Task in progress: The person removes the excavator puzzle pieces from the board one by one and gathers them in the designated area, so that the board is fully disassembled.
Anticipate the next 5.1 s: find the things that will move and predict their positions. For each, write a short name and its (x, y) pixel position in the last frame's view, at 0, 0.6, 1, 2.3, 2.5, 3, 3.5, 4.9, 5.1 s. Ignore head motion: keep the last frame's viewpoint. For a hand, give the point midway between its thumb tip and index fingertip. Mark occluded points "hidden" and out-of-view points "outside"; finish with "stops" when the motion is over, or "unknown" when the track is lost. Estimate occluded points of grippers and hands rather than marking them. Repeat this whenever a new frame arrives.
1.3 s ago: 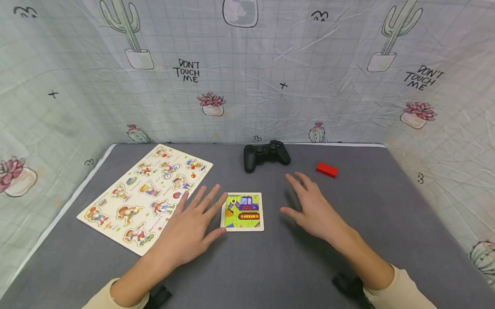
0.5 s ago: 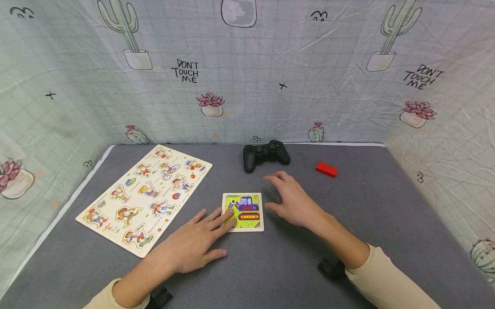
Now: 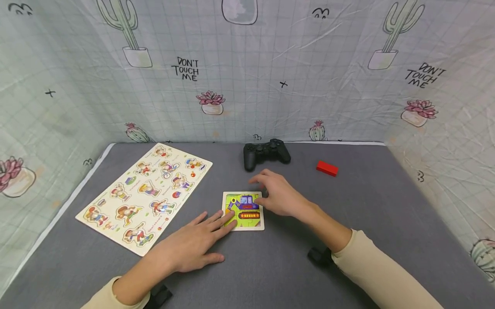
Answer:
green puzzle corner piece with excavator arm: (231, 200) (231, 200) (231, 200) (232, 200) (232, 199) (231, 200) (232, 199) (258, 192) (263, 192)
right hand: (250, 194) (234, 199) (230, 200) (230, 200) (230, 200) (230, 200) (230, 199) (257, 193) (262, 193)

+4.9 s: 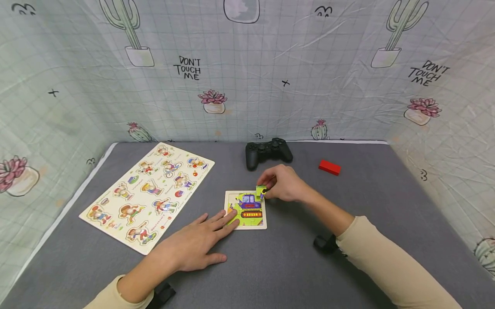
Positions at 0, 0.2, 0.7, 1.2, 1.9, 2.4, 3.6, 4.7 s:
green puzzle corner piece with excavator arm: (261, 191) (265, 191) (274, 193) (276, 195) (276, 196) (276, 196) (276, 196) hidden
right hand: (259, 192) (265, 192) (273, 194) (276, 196) (275, 197) (275, 197) (274, 194) (248, 198)

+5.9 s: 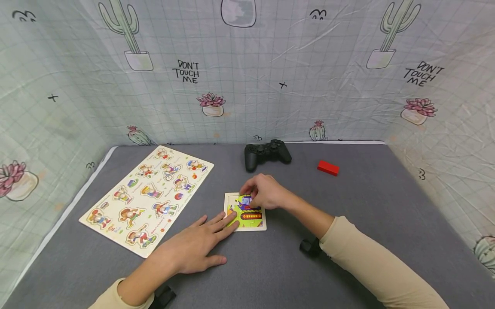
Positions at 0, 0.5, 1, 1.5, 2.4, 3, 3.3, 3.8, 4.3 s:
puzzle piece with blue excavator cab: (245, 200) (245, 200) (245, 200) (244, 200) (245, 199) (251, 196) (262, 195) (276, 195) (288, 194)
right hand: (243, 202) (243, 202) (243, 202) (242, 202) (243, 201) (251, 198) (261, 196) (276, 196) (289, 195)

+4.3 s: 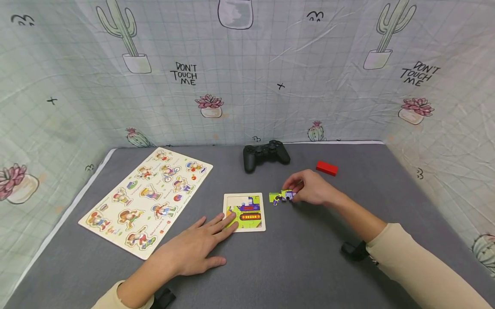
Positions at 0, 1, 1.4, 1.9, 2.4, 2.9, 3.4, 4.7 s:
right hand: (288, 196) (290, 198) (290, 198) (290, 199) (287, 195) (273, 196) (256, 204) (249, 206)

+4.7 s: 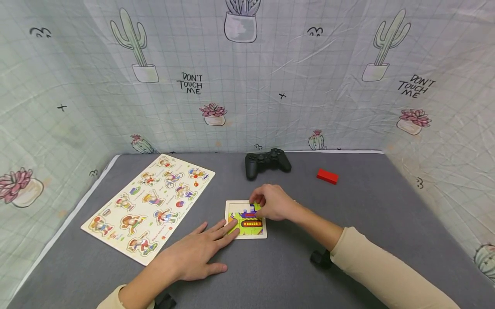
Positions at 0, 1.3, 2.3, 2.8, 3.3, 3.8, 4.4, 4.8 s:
green puzzle corner piece with cab window: (256, 207) (255, 208) (263, 205) (273, 203) (285, 202) (298, 201) (305, 204) (306, 204)
right hand: (251, 211) (251, 215) (258, 208) (269, 205) (282, 203) (295, 203) (302, 206) (303, 207)

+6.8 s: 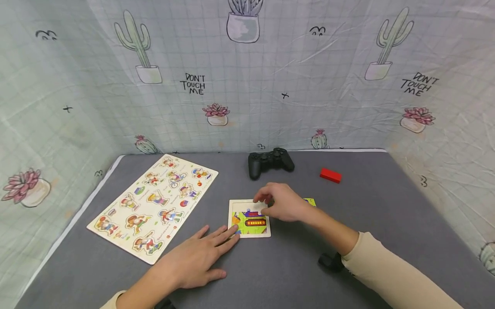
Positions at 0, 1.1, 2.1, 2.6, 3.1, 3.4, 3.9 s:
green puzzle piece with orange bucket: (237, 218) (237, 218) (237, 218) (237, 218) (238, 216) (240, 215) (248, 213)
right hand: (257, 209) (237, 219) (236, 220) (236, 219) (237, 218) (239, 217) (247, 216)

